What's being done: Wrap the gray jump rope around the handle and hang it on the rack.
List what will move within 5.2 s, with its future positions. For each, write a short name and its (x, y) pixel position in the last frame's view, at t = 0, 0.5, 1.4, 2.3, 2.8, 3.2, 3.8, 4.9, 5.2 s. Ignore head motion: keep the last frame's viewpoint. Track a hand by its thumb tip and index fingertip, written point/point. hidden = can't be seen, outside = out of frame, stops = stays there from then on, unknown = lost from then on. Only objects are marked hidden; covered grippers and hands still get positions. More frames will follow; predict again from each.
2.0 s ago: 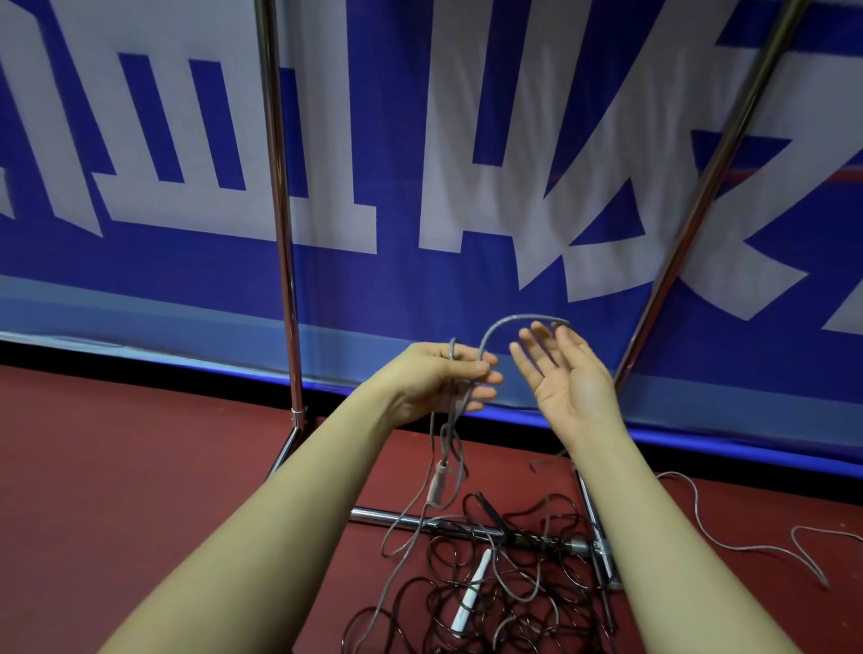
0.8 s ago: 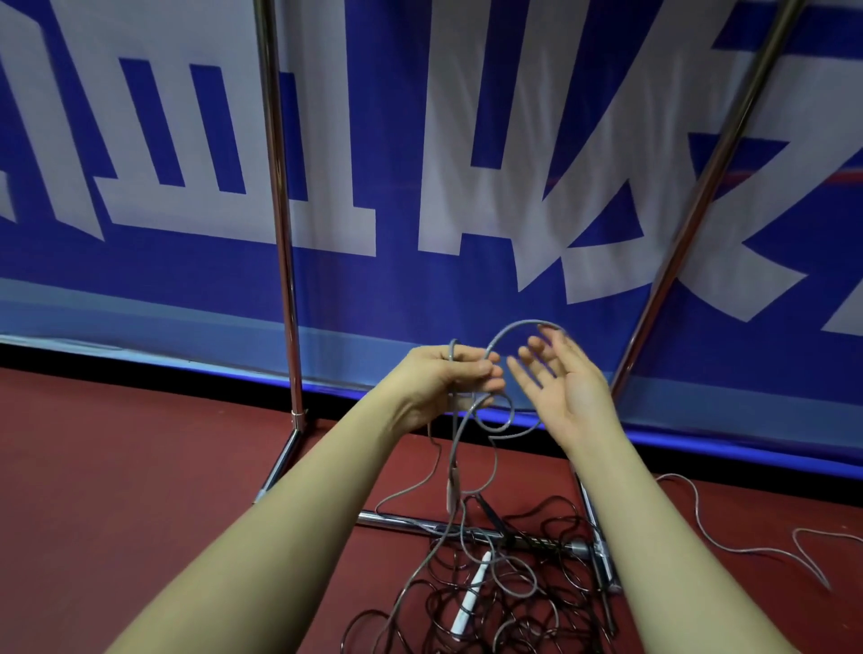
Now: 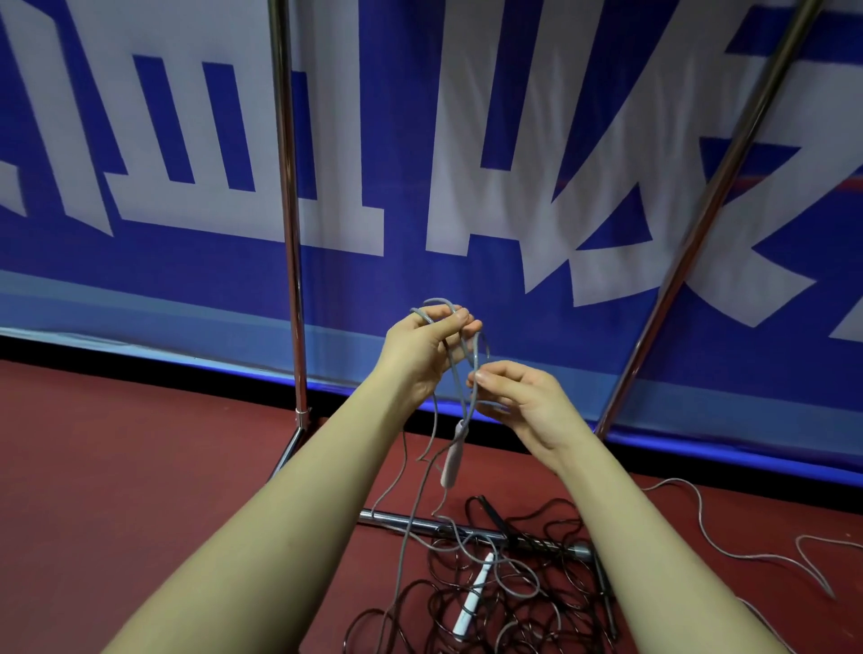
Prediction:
gray jump rope with white handles: (456, 442) (439, 468) (453, 468) (463, 463) (469, 473) (454, 466) (474, 467) (442, 450) (463, 456)
left hand: (466, 310)/(463, 311) (498, 398)/(511, 395) (467, 342)/(485, 353) (462, 310)/(470, 309) (495, 370)/(512, 402) (510, 400)/(517, 417) (514, 374)/(511, 407) (500, 370)/(494, 393) (499, 364)/(503, 399)
right hand: (474, 376)/(470, 377) (564, 330)/(563, 333) (515, 359)/(515, 350) (486, 397)/(472, 394) (539, 346)/(537, 349) (527, 349)/(516, 350) (540, 326)/(538, 357) (510, 352)/(508, 382) (532, 330)/(525, 361)

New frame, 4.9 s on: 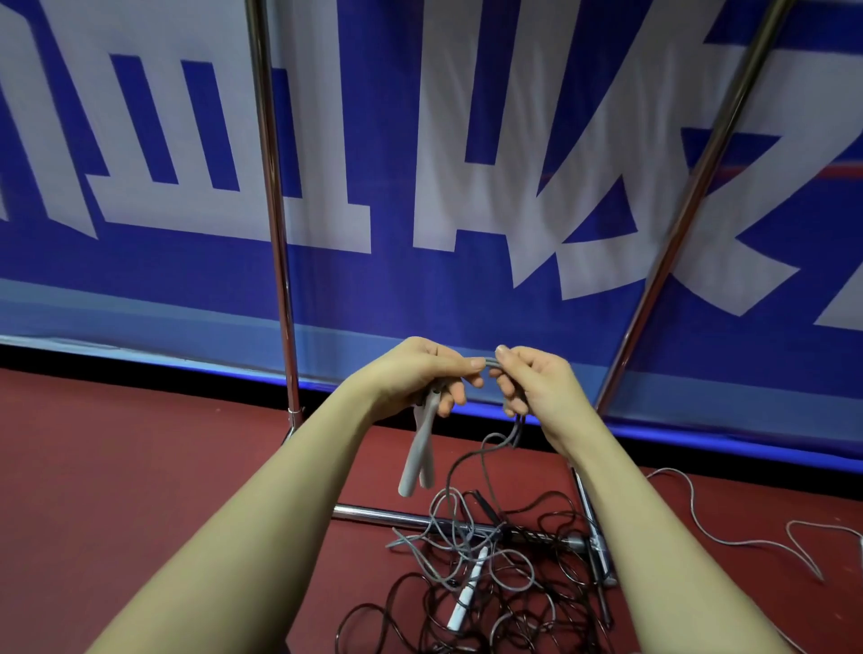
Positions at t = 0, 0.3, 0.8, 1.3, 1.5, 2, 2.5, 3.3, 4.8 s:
gray jump rope with white handles: (429, 445) (449, 450) (423, 415) (424, 407) (426, 404) (437, 371) (452, 338) (447, 332) (446, 349)
left hand: (485, 364)/(480, 387) (483, 358)/(488, 392) (481, 346)/(460, 365) (478, 341)/(467, 372) (454, 290)/(459, 339) (414, 290)/(422, 307) (386, 276)/(403, 309) (377, 294)/(389, 314) (388, 288)/(386, 327)
right hand: (495, 345)/(493, 376) (516, 323)/(510, 354) (518, 337)/(505, 364) (523, 322)/(506, 341) (513, 325)/(493, 328) (474, 375)/(455, 378) (490, 341)/(494, 338) (488, 350)/(494, 317) (478, 353)/(470, 348)

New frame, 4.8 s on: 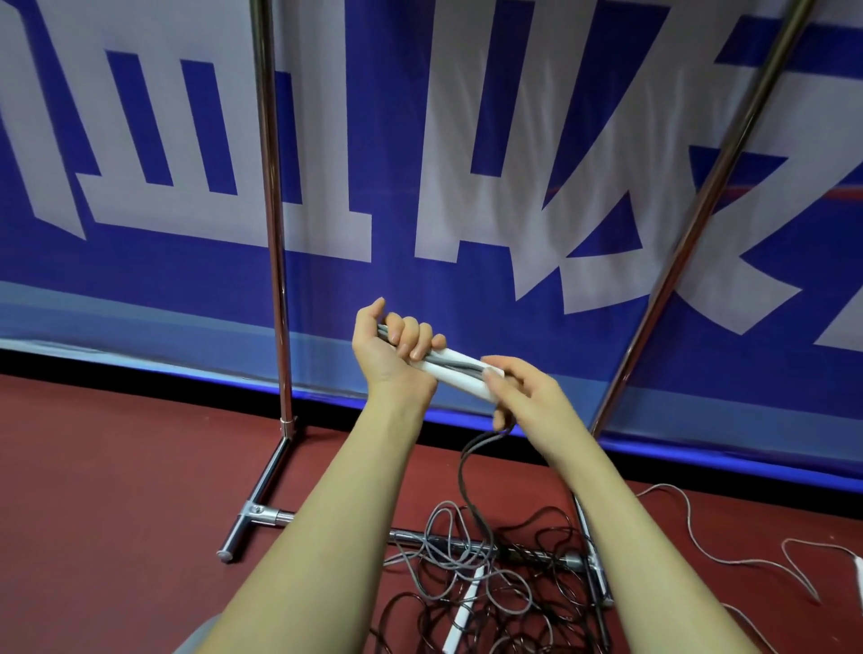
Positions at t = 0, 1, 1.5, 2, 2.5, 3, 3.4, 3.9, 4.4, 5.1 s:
gray jump rope with white handles: (452, 367) (443, 363) (474, 378) (473, 387) (460, 391) (466, 380) (476, 372) (481, 361) (464, 354) (515, 403)
left hand: (393, 303)/(391, 344) (376, 309)/(374, 346) (451, 346)/(458, 324) (462, 391)/(472, 347) (452, 409)/(474, 378) (467, 390)/(475, 391) (465, 394)/(477, 360) (468, 376)/(482, 344) (447, 366)/(454, 335) (490, 410)/(521, 373)
right hand: (485, 372)/(476, 365) (472, 368)/(467, 362) (498, 369)/(495, 373) (497, 360)/(478, 370) (494, 381)/(486, 400) (500, 370)/(492, 347) (515, 357)/(510, 342) (515, 360)/(516, 328) (513, 380)/(515, 383) (546, 338)/(553, 356)

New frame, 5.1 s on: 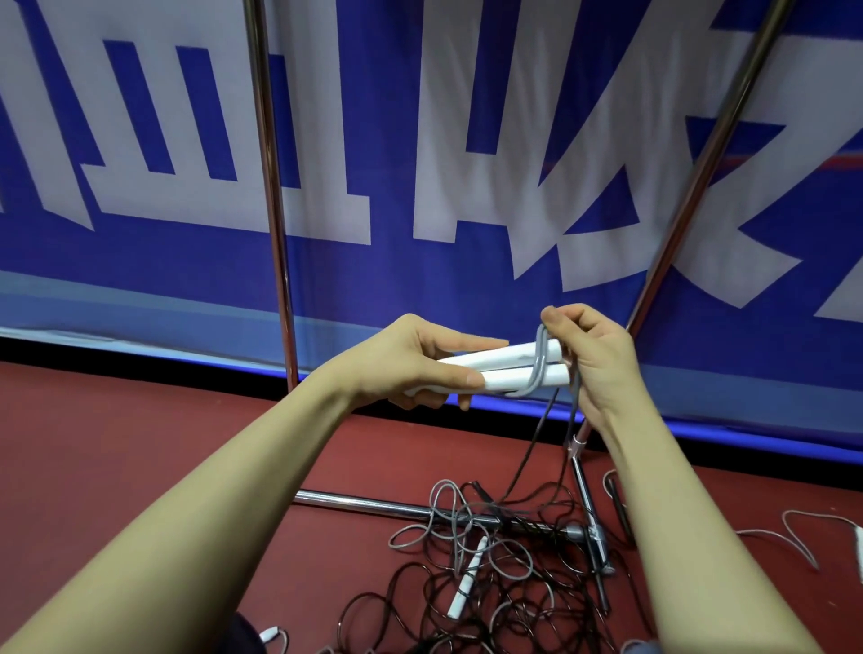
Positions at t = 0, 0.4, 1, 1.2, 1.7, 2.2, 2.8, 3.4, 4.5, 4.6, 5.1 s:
gray jump rope with white handles: (506, 371) (494, 317) (454, 331) (463, 359) (494, 401) (499, 323) (466, 359) (512, 410) (470, 365) (470, 372) (505, 430)
left hand: (481, 378)/(511, 342) (471, 340)/(485, 300) (437, 351)/(443, 321) (443, 376)/(458, 349) (471, 413)/(495, 381) (478, 343)/(488, 308) (449, 374)/(461, 351) (488, 420)/(507, 390) (449, 378)/(458, 358) (449, 383)/(460, 362) (468, 438)/(494, 413)
right hand: (536, 309)/(543, 325) (524, 327)/(508, 339) (487, 364)/(481, 366) (503, 339)/(498, 366) (498, 349)/(511, 361) (515, 346)/(491, 355) (497, 372)/(491, 379) (515, 341)/(525, 378) (490, 395)/(489, 399) (490, 375)/(487, 382) (510, 351)/(513, 383)

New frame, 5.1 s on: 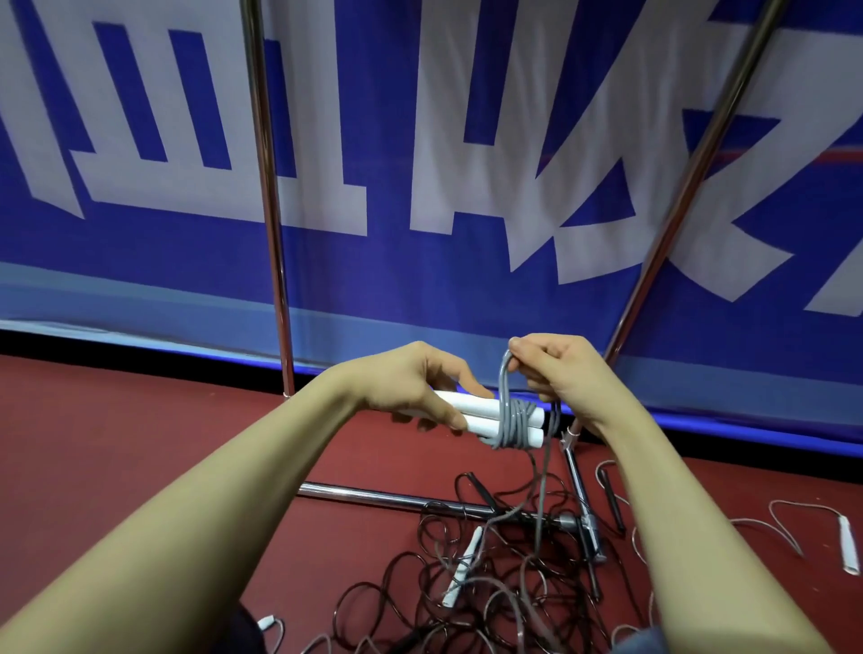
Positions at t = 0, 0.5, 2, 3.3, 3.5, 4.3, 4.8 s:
gray jump rope with white handles: (502, 419) (505, 315) (519, 358) (439, 293) (439, 292) (465, 341) (476, 423)
left hand: (465, 426)/(491, 402) (479, 346)/(489, 312) (490, 378)/(484, 351) (423, 318)/(420, 302) (427, 315)/(421, 302) (452, 351)/(445, 349) (440, 425)/(456, 408)
right hand: (508, 341)/(510, 373) (512, 347)/(497, 369) (521, 338)/(519, 360) (465, 365)/(432, 338) (458, 373)/(432, 330) (467, 364)/(453, 380) (479, 352)/(496, 385)

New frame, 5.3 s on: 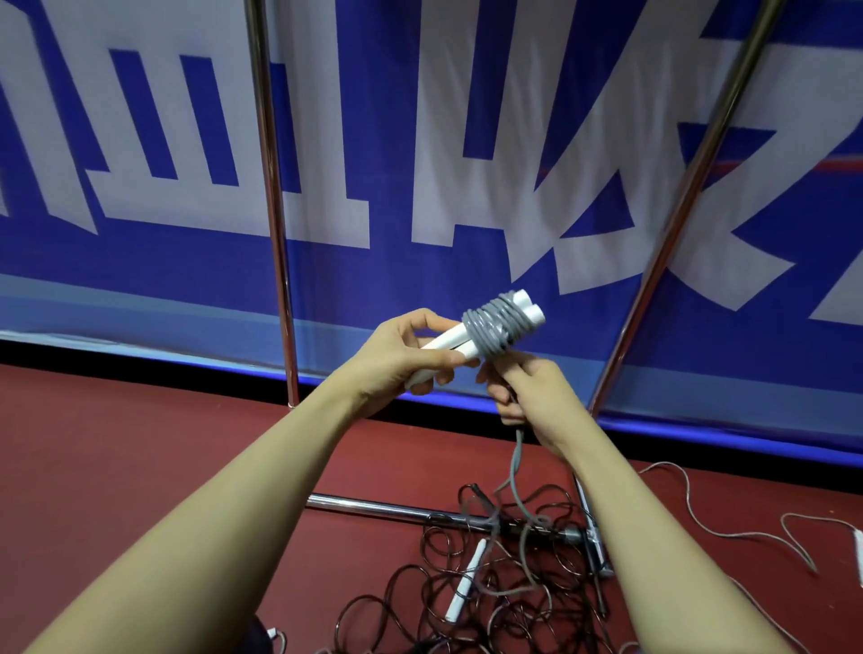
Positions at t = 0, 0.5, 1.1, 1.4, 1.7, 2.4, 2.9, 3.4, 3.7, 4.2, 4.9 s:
gray jump rope with white handles: (491, 328) (471, 342) (478, 416) (497, 427) (503, 336) (473, 344) (462, 362) (470, 413) (494, 422) (506, 320) (485, 360)
left hand: (466, 365)/(457, 338) (445, 368)/(443, 350) (443, 424)/(456, 405) (457, 433)/(472, 409) (473, 366)/(469, 344) (446, 368)/(445, 354) (439, 373)/(442, 353) (437, 416)/(449, 397) (452, 421)/(464, 402) (477, 345)/(473, 338) (460, 369)/(458, 354)
right hand: (489, 354)/(482, 382) (457, 379)/(437, 397) (478, 365)/(496, 397) (485, 364)/(506, 387) (493, 355)/(484, 373) (460, 386)/(465, 401) (479, 362)/(454, 377) (482, 366)/(479, 388) (489, 366)/(487, 374) (490, 367)/(470, 379) (478, 401)/(466, 410)

